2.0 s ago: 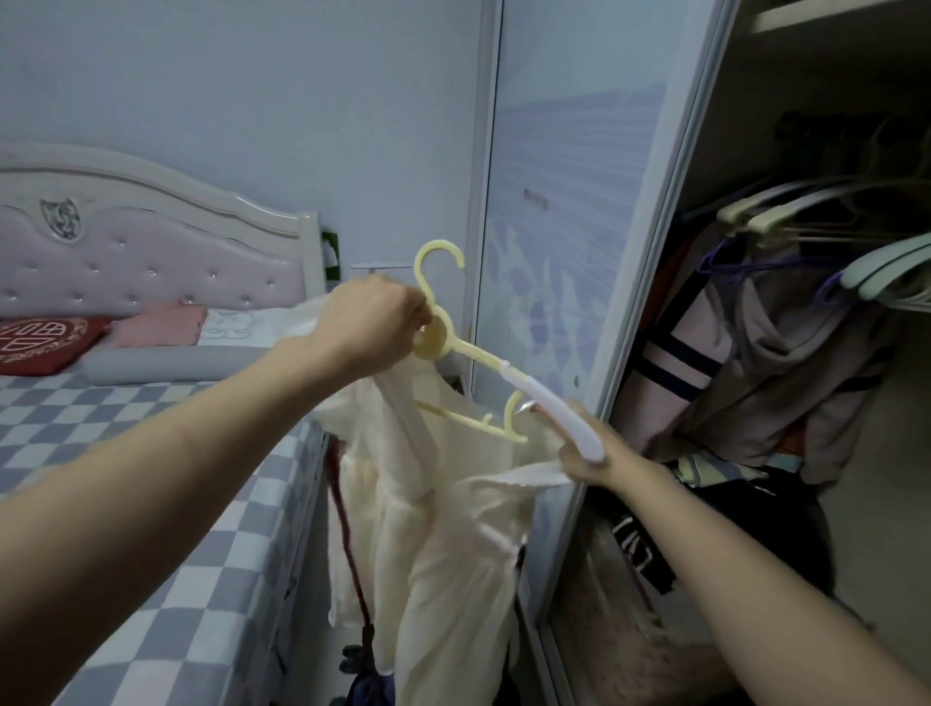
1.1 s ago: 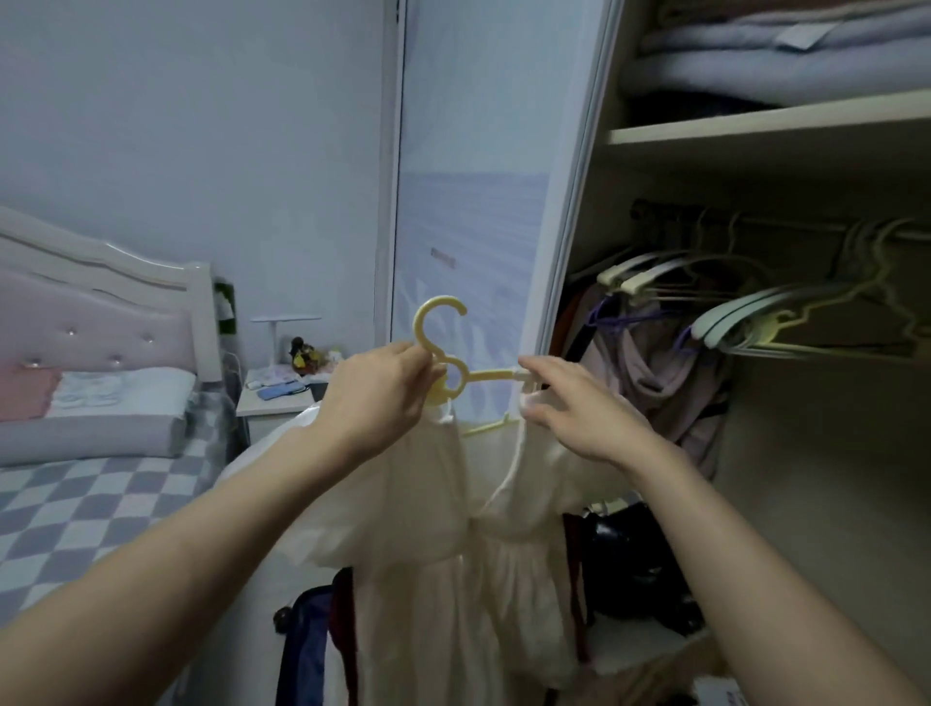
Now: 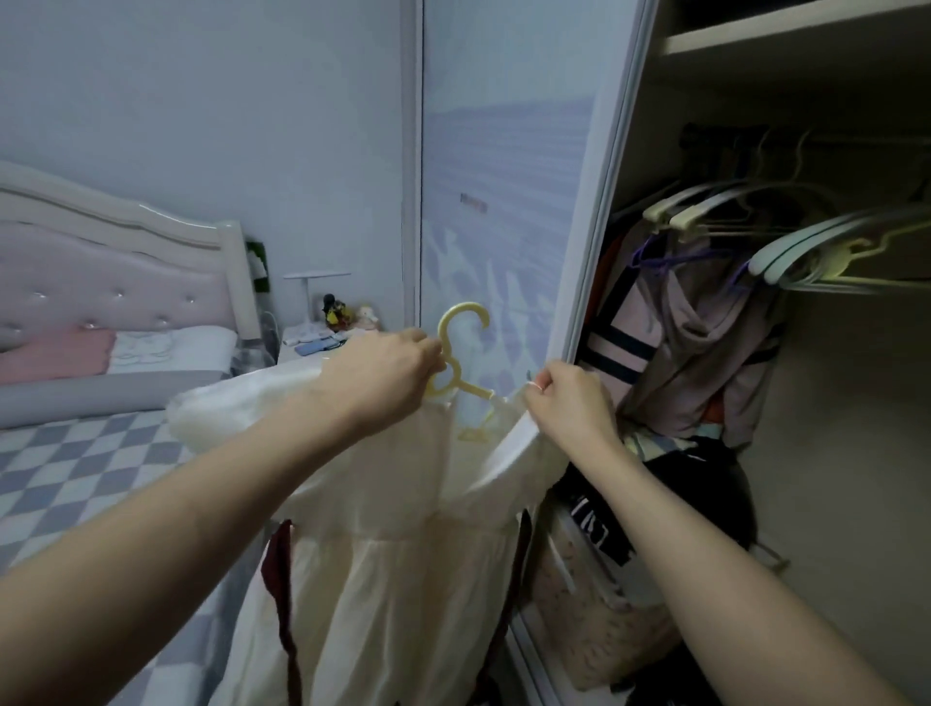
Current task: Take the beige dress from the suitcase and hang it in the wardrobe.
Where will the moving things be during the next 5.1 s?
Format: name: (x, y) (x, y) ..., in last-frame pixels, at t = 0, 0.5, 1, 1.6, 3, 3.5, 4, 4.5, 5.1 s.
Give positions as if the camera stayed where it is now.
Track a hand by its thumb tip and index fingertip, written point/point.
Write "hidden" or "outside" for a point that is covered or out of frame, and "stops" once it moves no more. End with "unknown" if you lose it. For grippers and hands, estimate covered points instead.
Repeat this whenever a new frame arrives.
beige dress: (393, 539) (465, 499) (531, 490) (722, 465) outside outside outside outside outside
yellow hanger with ring and white arms: (448, 378) (468, 336) (562, 297) (794, 283) outside outside stops
left hand: (439, 347)/(430, 350) (458, 316)/(442, 316) (394, 305)/(399, 309) (704, 268)/(675, 271) outside (874, 396)/outside outside outside outside
right hand: (533, 382)/(535, 389) (548, 352)/(550, 364) (655, 327)/(639, 327) (896, 325)/(880, 313) outside outside outside outside outside

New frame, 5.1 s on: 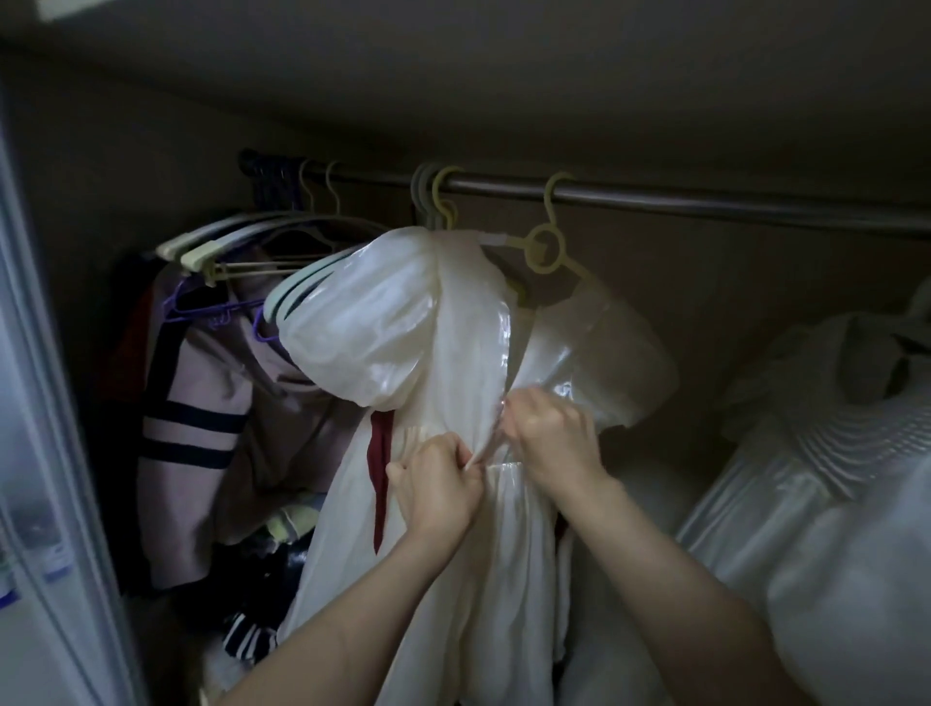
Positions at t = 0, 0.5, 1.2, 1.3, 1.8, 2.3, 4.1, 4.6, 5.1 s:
beige dress: (458, 429) (470, 426) (498, 398) (498, 399) (509, 398) (551, 441) (758, 630) (694, 637) (633, 645)
yellow hanger with ring and white arms: (544, 249) (544, 249) (545, 253) (547, 253) (560, 247) (646, 257) (844, 304) hidden hidden
left hand: (464, 452)/(466, 464) (473, 447)/(465, 452) (447, 252)/(446, 265) (477, 263)/(481, 247) (517, 269)/(514, 278) (601, 257)/(594, 269) (523, 549)/(540, 539) unknown
right hand: (522, 429)/(521, 424) (543, 288)/(546, 289) (598, 272)/(588, 276) (605, 274)/(593, 277) (619, 292)/(602, 291) (699, 291)/(678, 274) (622, 416)/(644, 388) unknown

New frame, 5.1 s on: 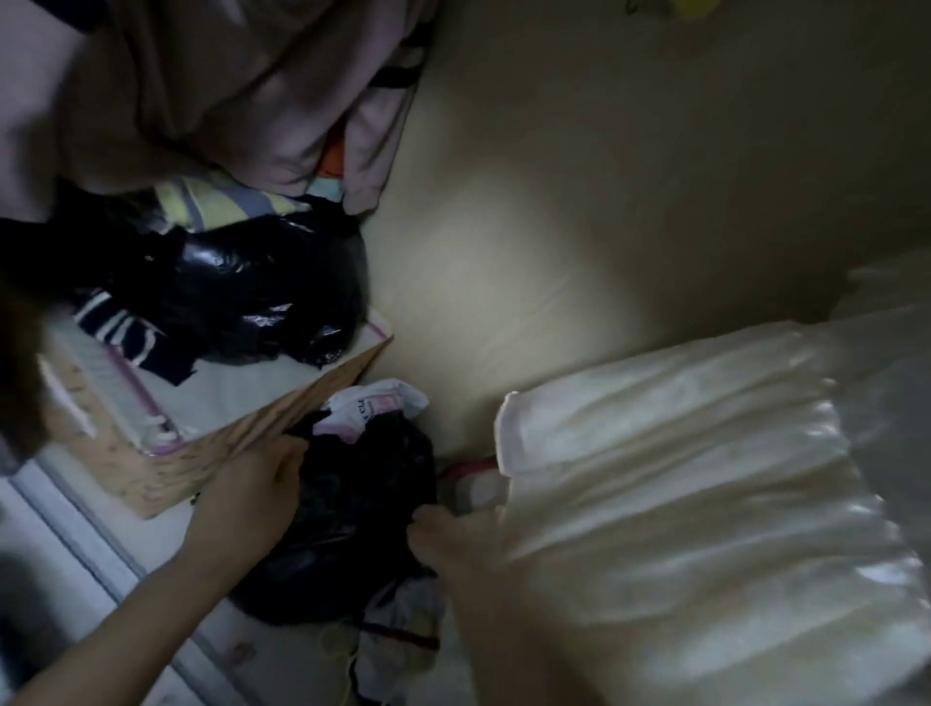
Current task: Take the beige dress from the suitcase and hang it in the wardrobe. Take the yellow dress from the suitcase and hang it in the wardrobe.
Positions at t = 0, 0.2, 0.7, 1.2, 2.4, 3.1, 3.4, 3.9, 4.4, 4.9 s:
left hand: (288, 454)/(302, 455) (141, 509)/(168, 482) outside outside unknown
right hand: (418, 520)/(419, 515) (308, 511)/(299, 539) outside outside unknown

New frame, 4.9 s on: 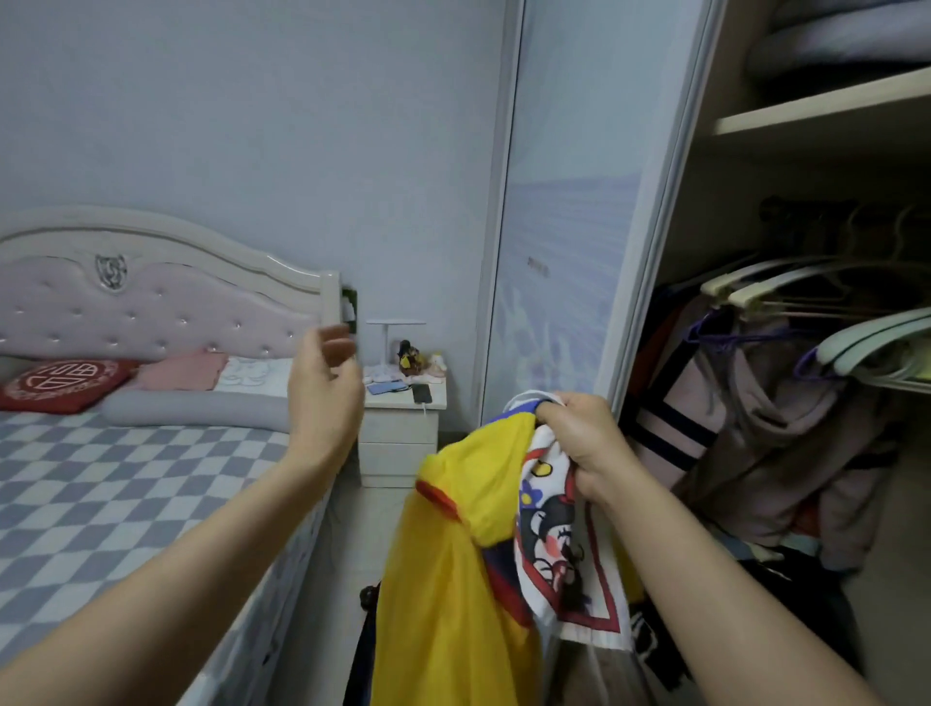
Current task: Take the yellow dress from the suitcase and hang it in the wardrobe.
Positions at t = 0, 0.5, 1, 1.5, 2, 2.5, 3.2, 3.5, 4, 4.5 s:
yellow dress with blue top: (487, 568) (513, 543) (558, 558) (590, 559) (778, 534) outside outside outside (791, 480) (550, 565)
yellow hanger with round ends: outside outside outside outside outside outside outside outside outside (844, 444)
left hand: (349, 359)/(352, 329) (506, 424)/(519, 427) (484, 443)/(509, 436) (558, 377)/(587, 382) (700, 442)/(741, 436) (888, 378)/outside (915, 371)/outside (897, 366)/outside (728, 427)/(779, 431) (569, 404)/(599, 393)
right hand: (532, 422)/(509, 417) (558, 406)/(539, 368) (646, 382)/(677, 370) (700, 461)/(671, 448) (901, 482)/(851, 419) outside outside outside outside (863, 425)/(826, 427)

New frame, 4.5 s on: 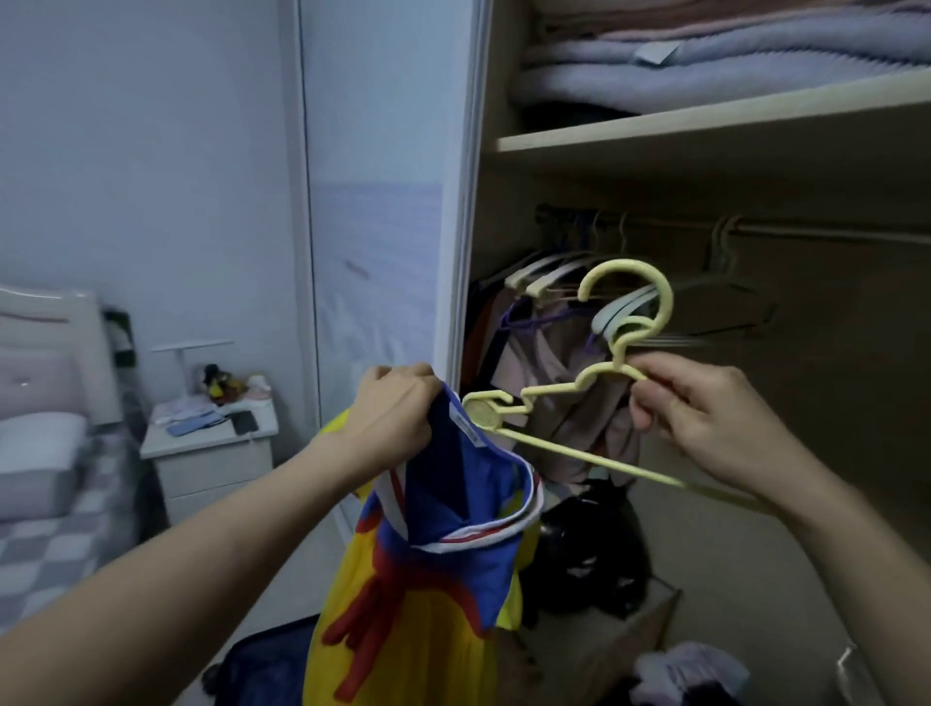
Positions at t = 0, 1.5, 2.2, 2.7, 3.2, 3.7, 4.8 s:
yellow dress with blue top: (422, 568) (451, 575) (523, 552) (511, 551) (539, 557) (523, 543) (691, 546)
yellow hanger with round ends: (618, 400) (505, 420) (477, 407) (526, 386) (563, 382) (560, 376) (741, 369)
left hand: (414, 407)/(439, 391) (486, 367)/(473, 385) (464, 378)/(452, 402) (518, 357)/(514, 375) (490, 379)/(480, 381) (485, 377)/(474, 383) (724, 399)/(713, 367)
right hand: (626, 383)/(606, 389) (550, 476)/(567, 477) (612, 413)/(585, 394) (589, 426)/(575, 412) (641, 411)/(628, 410) (655, 420)/(643, 418) (817, 441)/(819, 455)

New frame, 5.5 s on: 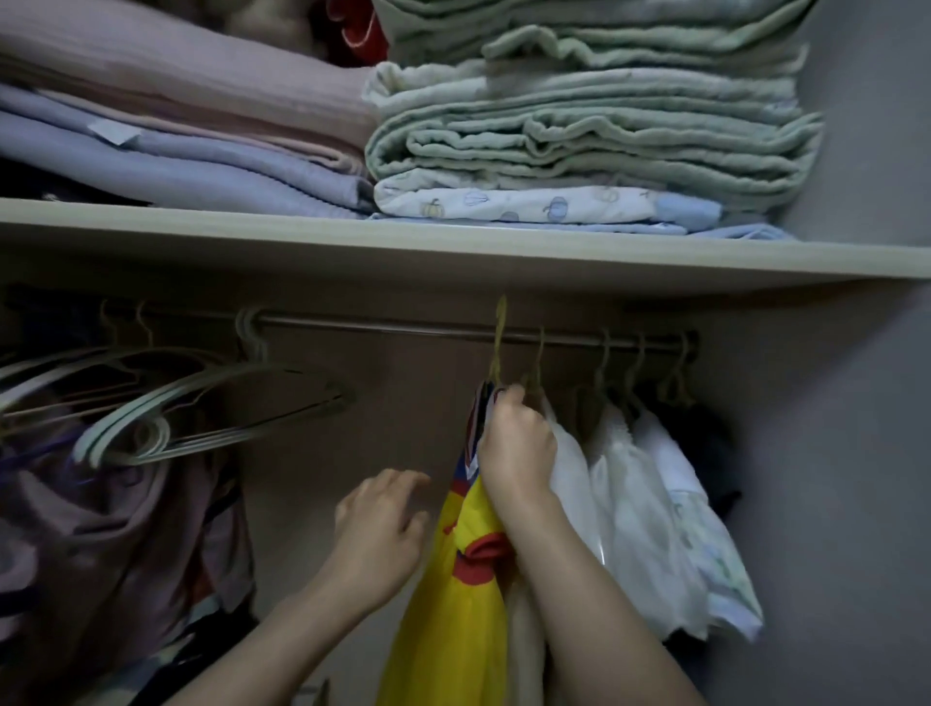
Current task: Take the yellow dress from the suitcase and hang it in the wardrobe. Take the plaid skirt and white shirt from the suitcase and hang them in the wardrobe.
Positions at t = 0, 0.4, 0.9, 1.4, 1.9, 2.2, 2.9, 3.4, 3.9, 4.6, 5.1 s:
beige dress: (560, 502) (560, 502) (542, 548) (575, 555) (588, 557) (534, 632) hidden hidden hidden hidden hidden
yellow hanger with ring and white arms: (537, 378) (537, 378) (536, 387) (566, 385) (563, 387) (560, 383) hidden hidden hidden hidden hidden
yellow dress with blue top: (458, 582) (467, 589) (451, 597) (497, 575) (501, 587) (469, 620) outside hidden hidden hidden hidden
yellow hanger with round ends: (496, 364) (498, 381) (488, 390) (530, 385) (530, 383) (526, 385) hidden hidden hidden hidden hidden
left hand: (425, 508)/(434, 464) (416, 506)/(418, 475) (510, 466)/(499, 409) (528, 444)/(533, 435) (545, 433)/(536, 428) (401, 453)/(401, 424) unknown
right hand: (504, 417)/(509, 394) (502, 444)/(501, 423) (547, 419)/(540, 415) (577, 419)/(571, 420) (578, 419)/(577, 424) (502, 435)/(498, 435) outside outside outside outside outside

